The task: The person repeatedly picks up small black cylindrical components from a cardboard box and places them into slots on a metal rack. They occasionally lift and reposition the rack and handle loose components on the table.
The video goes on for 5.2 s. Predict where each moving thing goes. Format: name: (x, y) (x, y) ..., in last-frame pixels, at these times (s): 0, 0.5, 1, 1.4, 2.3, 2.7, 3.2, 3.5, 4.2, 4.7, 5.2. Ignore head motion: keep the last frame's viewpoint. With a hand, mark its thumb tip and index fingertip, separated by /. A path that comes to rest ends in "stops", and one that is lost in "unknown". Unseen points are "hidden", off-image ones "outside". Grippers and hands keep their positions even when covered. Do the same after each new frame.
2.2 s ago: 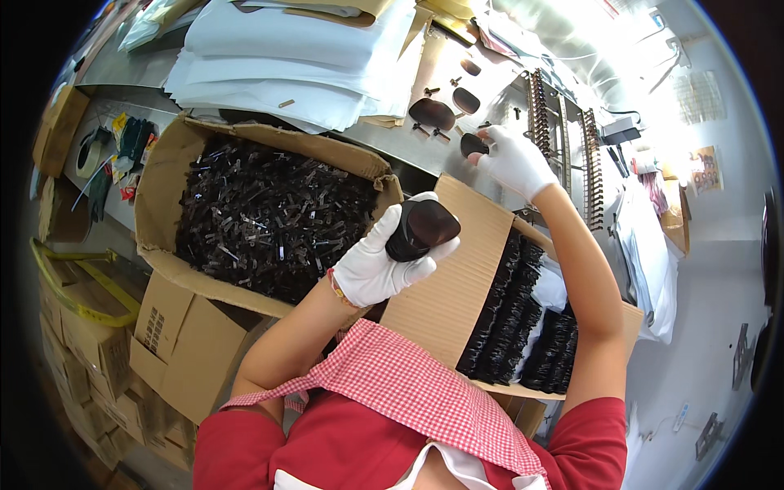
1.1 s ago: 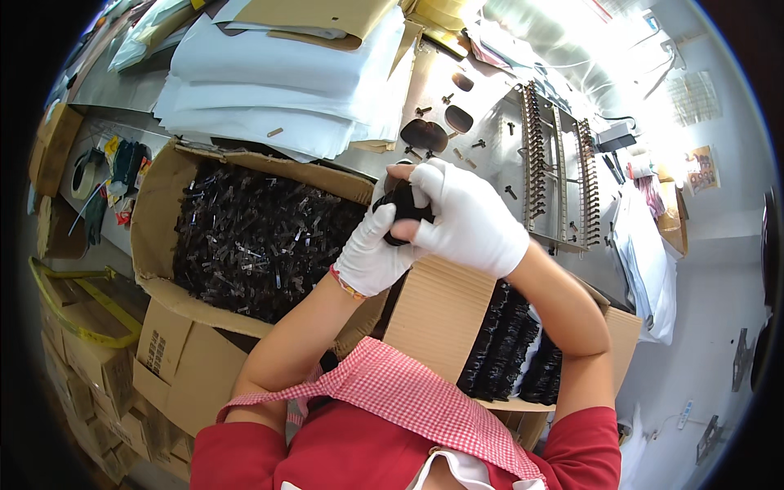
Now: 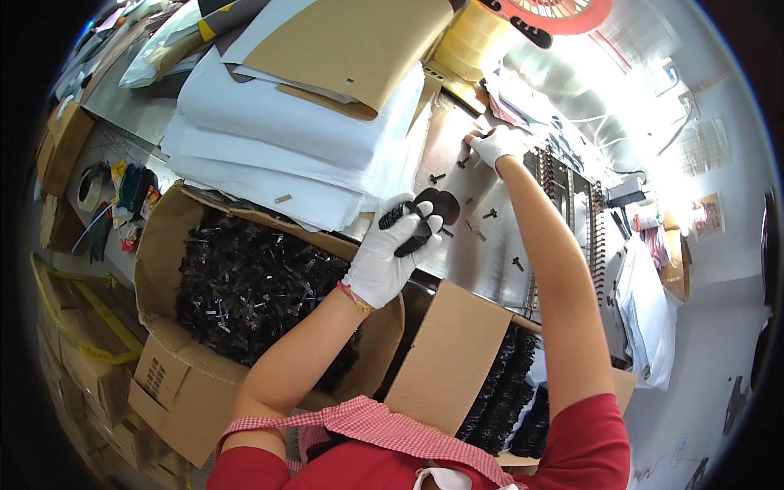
stack of dark sunglass lenses: (408, 227) (408, 242) (365, 375) (320, 393) (542, 362) (522, 363) hidden hidden hidden hidden hidden
dark sunglass lens: hidden (431, 204) (393, 344) hidden hidden hidden hidden hidden hidden hidden hidden
brown tinted sunglass lens: (475, 135) (430, 198) (401, 340) hidden hidden hidden hidden hidden hidden hidden hidden
slotted metal rack: (568, 230) (568, 230) (568, 230) (568, 230) (568, 230) (568, 230) (568, 230) (564, 242) (499, 272) (263, 309) (277, 354)
thin metal rod: hidden hidden hidden hidden hidden hidden hidden hidden hidden (544, 367) (520, 386)
left hand: (407, 214)/(409, 199) (444, 251)/(423, 215) (374, 373)/(375, 338) (324, 394)/(323, 360) (527, 372)/(548, 350) (506, 380)/(527, 350) (532, 374)/(524, 359) (541, 366)/(543, 342) (482, 329)/(580, 276) (250, 332)/(251, 271) (267, 370)/(300, 336)
right hand: (466, 138)/(491, 141) (422, 227)/(425, 202) (372, 352)/(375, 335) (340, 327)/(333, 311) (536, 372)/(549, 352) (522, 385)/(531, 351) (554, 348)/(559, 328) (542, 298)/(554, 288) (593, 364)/(571, 360) (583, 268)/(572, 264) (439, 280)/(435, 277)

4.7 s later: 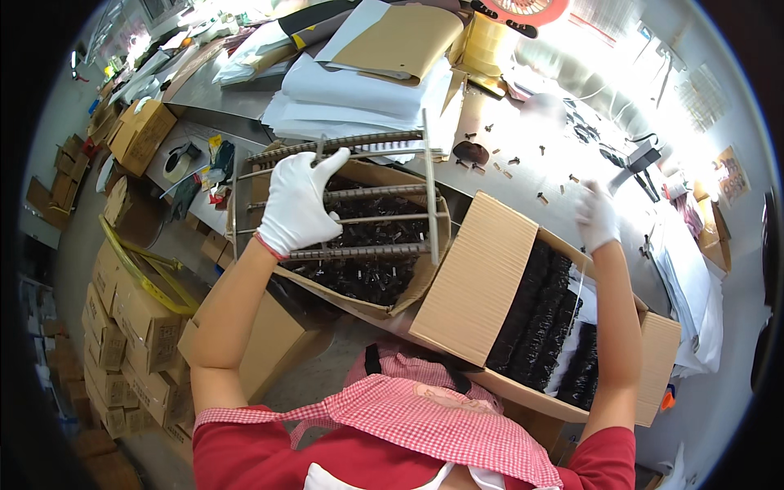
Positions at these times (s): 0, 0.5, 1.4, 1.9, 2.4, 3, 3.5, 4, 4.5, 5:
slotted metal rack: (343, 198) (348, 225) (415, 126) (405, 133) (425, 181) (383, 205) (542, 228) (614, 167) (603, 203) (664, 87)
thin metal rod: (578, 288) (551, 278) (561, 198) (584, 169) (575, 249) hidden hidden hidden hidden hidden
left hand: (331, 211)/(345, 149) (338, 237)/(371, 187) (406, 171)/(412, 114) (384, 187)/(388, 126) (385, 204)/(391, 137) (339, 228)/(375, 158) (524, 240)/(574, 183) (569, 66)/(581, 38) (468, 178)/(490, 163) (454, 209)/(480, 187)
right hand: (591, 186)/(581, 185) (469, 178)/(469, 184) (465, 19)/(476, 32) (469, 11)/(480, 5) (525, 69)/(523, 68) (709, 389)/(705, 393) (678, 311)/(689, 296) (683, 224)/(669, 225) (659, 236)/(654, 252) unknown

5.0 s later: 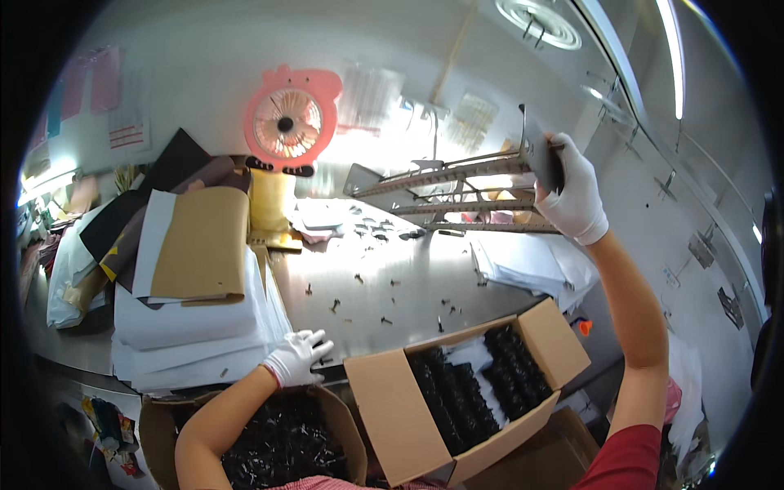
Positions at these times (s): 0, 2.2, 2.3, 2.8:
small pile of overlapping dark lenses: hidden (278, 466) (271, 460) (362, 394)
left hand: (325, 376)/(331, 345) (283, 457)/(291, 462) (281, 445)/(288, 456) (391, 399)/(395, 395)
right hand: (542, 177)/(543, 137) (278, 434)/(294, 453) (279, 438)/(292, 442) outside/(315, 465)

